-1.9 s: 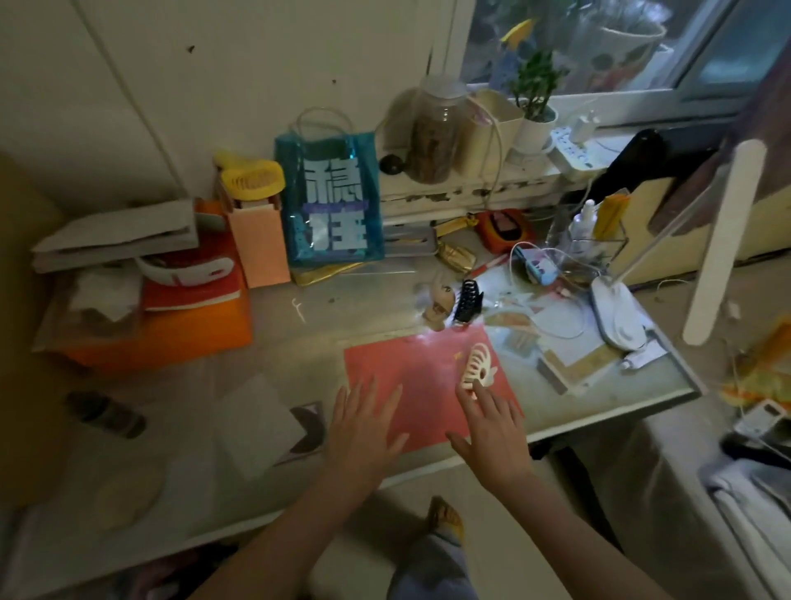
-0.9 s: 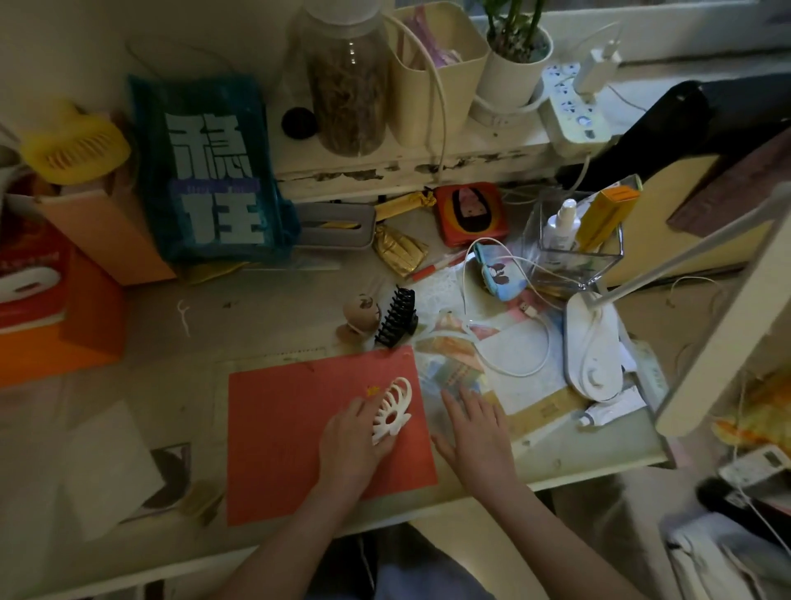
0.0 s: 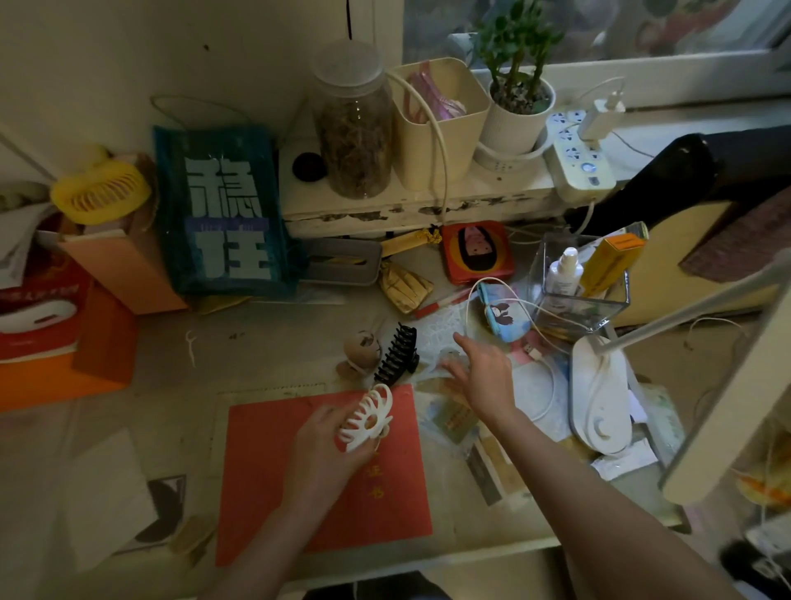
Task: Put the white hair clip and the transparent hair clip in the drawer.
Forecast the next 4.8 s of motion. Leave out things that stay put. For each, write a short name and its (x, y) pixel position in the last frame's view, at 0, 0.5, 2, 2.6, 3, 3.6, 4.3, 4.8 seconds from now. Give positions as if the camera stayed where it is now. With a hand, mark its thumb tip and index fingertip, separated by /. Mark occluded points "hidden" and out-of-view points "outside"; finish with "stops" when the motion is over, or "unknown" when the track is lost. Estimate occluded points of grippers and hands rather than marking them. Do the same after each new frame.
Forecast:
white claw hair clip: (367, 418) (328, 417) outside outside outside outside outside outside
transparent hair clip: (446, 360) (439, 372) outside outside outside outside outside outside
left hand: (382, 439)/(367, 401) (343, 439)/(326, 401) outside outside outside outside outside outside
right hand: (442, 358)/(455, 331) (450, 356)/(448, 356) outside outside outside outside outside outside

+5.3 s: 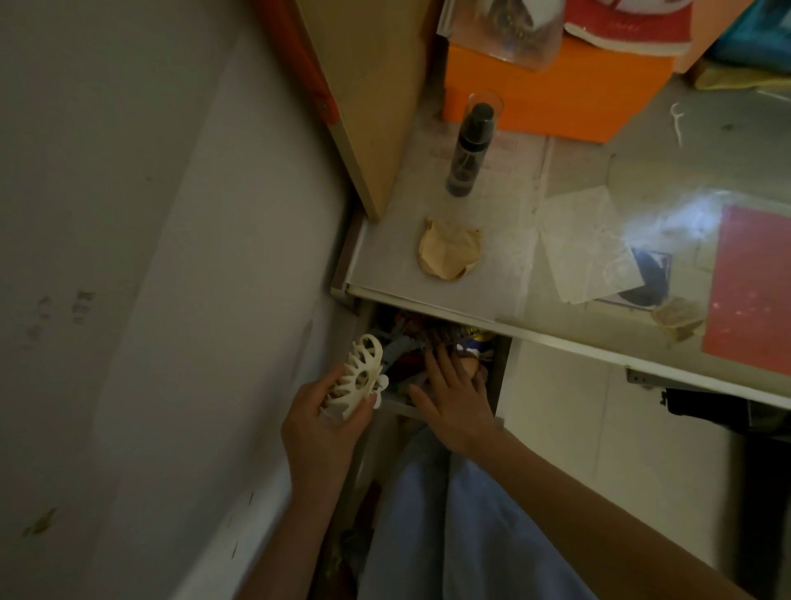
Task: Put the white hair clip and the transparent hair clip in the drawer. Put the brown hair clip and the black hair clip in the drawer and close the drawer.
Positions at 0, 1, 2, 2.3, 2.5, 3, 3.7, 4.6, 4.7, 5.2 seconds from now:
white claw hair clip: (358, 376) (353, 379) (399, 385) (418, 389) (428, 387) (428, 370) (426, 373) hidden hidden hidden
left hand: (373, 397)/(347, 369) (366, 402)/(338, 373) (413, 408)/(394, 365) (426, 421)/(402, 366) (413, 408)/(402, 369) (413, 364)/(408, 352) (423, 372)/(412, 355) (568, 385)/(580, 314) (640, 379)/(652, 305) outside
right hand: (413, 386)/(427, 345) (393, 403)/(399, 360) (418, 362)/(410, 347) (443, 380)/(442, 361) (448, 386)/(453, 367) (443, 368)/(455, 351) (443, 373)/(449, 359) (639, 390)/(679, 325) (725, 375)/(784, 314) outside

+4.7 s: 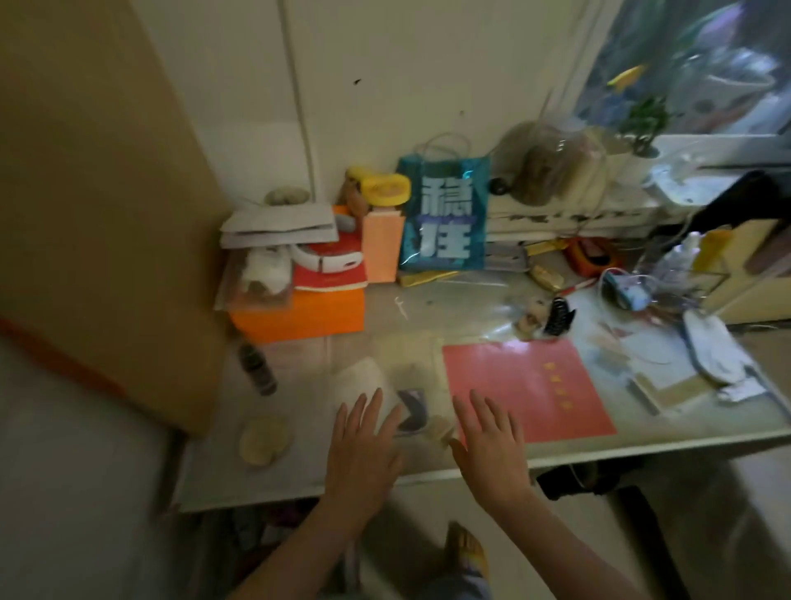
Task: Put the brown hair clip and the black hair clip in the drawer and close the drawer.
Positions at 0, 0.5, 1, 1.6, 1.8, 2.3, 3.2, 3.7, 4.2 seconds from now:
black claw hair clip: (559, 317) (559, 317) (559, 317) (565, 314) (567, 312) (578, 298) (468, 352) (353, 459) (298, 525)
brown hair clip: (531, 319) (531, 319) (531, 319) (533, 316) (532, 316) (533, 306) (412, 362) (261, 477) (218, 554)
left hand: (401, 487)/(393, 431) (579, 336)/(567, 300) (578, 306)/(561, 284) (560, 303)/(546, 287) (560, 305)/(547, 289) (569, 296)/(550, 277) (454, 362)/(428, 340) (288, 482)/(256, 460) (234, 558)/(202, 537)
right hand: (452, 462)/(460, 411) (596, 375)/(598, 337) (595, 326)/(596, 301) (580, 304)/(583, 309) (580, 304)/(582, 306) (589, 292)/(592, 291) (484, 348)/(475, 330) (362, 456)/(366, 432) (301, 533)/(301, 509)

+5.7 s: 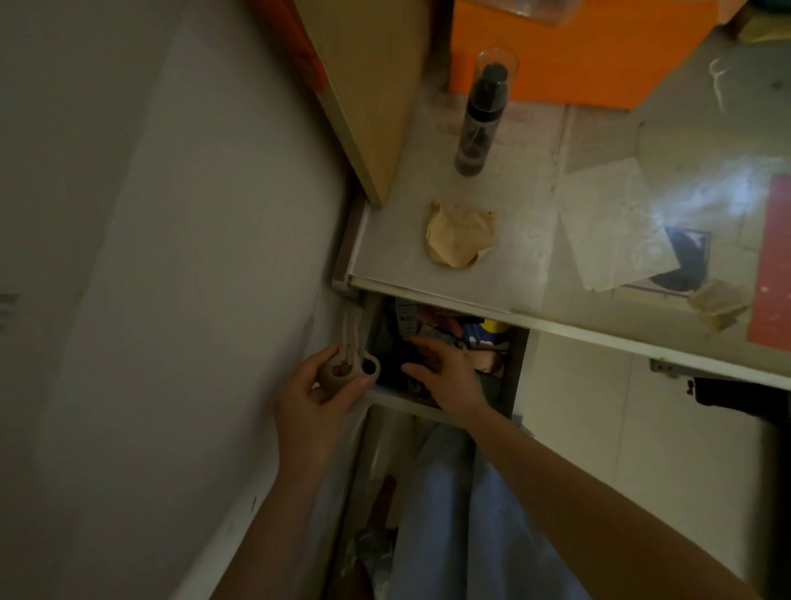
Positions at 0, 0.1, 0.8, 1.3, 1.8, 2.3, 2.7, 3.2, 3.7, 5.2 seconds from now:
brown hair clip: (350, 367) (355, 365) (458, 357) (484, 367) (472, 357) (473, 362) (483, 355) (486, 346) stops
grey desk drawer: (439, 365) (439, 365) (439, 365) (439, 365) (439, 365) (439, 365) (439, 365) (439, 365) (439, 365) (449, 384)
left hand: (366, 381)/(343, 346) (372, 381)/(348, 347) (471, 376)/(453, 334) (485, 400)/(476, 368) (469, 390)/(466, 354) (470, 385)/(464, 352) (481, 378)/(479, 349) (492, 380)/(457, 340) (455, 426)/(420, 374) (425, 396)/(396, 360)
right hand: (403, 365)/(408, 338) (410, 363)/(415, 336) (476, 370)/(466, 363) (507, 378)/(488, 367) (503, 432)/(512, 389) (497, 444)/(530, 399) (499, 439)/(529, 402) (503, 429)/(528, 398) (494, 444)/(526, 403) (488, 427)/(523, 390)

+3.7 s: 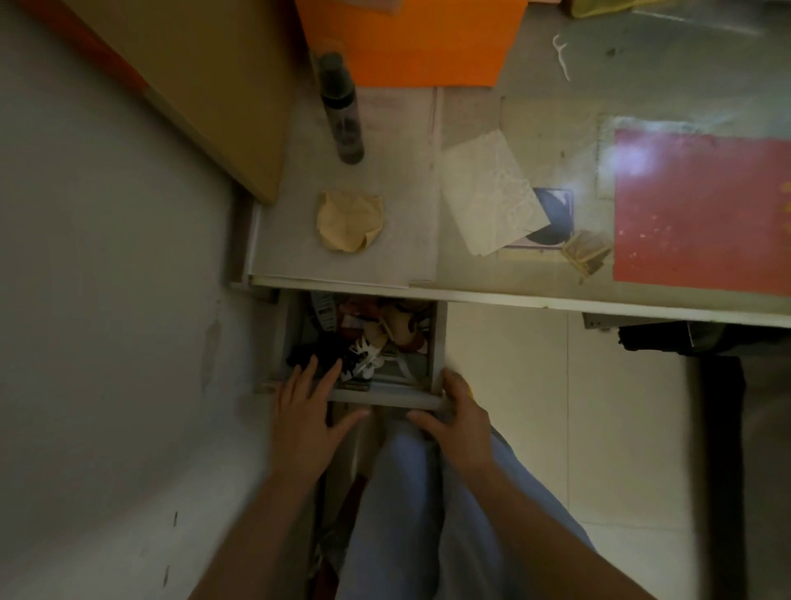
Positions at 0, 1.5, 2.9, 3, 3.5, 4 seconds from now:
grey desk drawer: (358, 353) (371, 363) (367, 309) (367, 306) (366, 287) (374, 282)
left hand: (368, 403)/(338, 362) (348, 383)/(310, 352) (357, 370)/(330, 343) (355, 372)/(335, 339) (360, 340)/(338, 303) (366, 317)/(342, 278)
right hand: (413, 414)/(443, 372) (413, 401)/(440, 360) (394, 383)/(410, 340) (396, 380)/(408, 341) (391, 350)/(408, 310) (391, 322)/(408, 281)

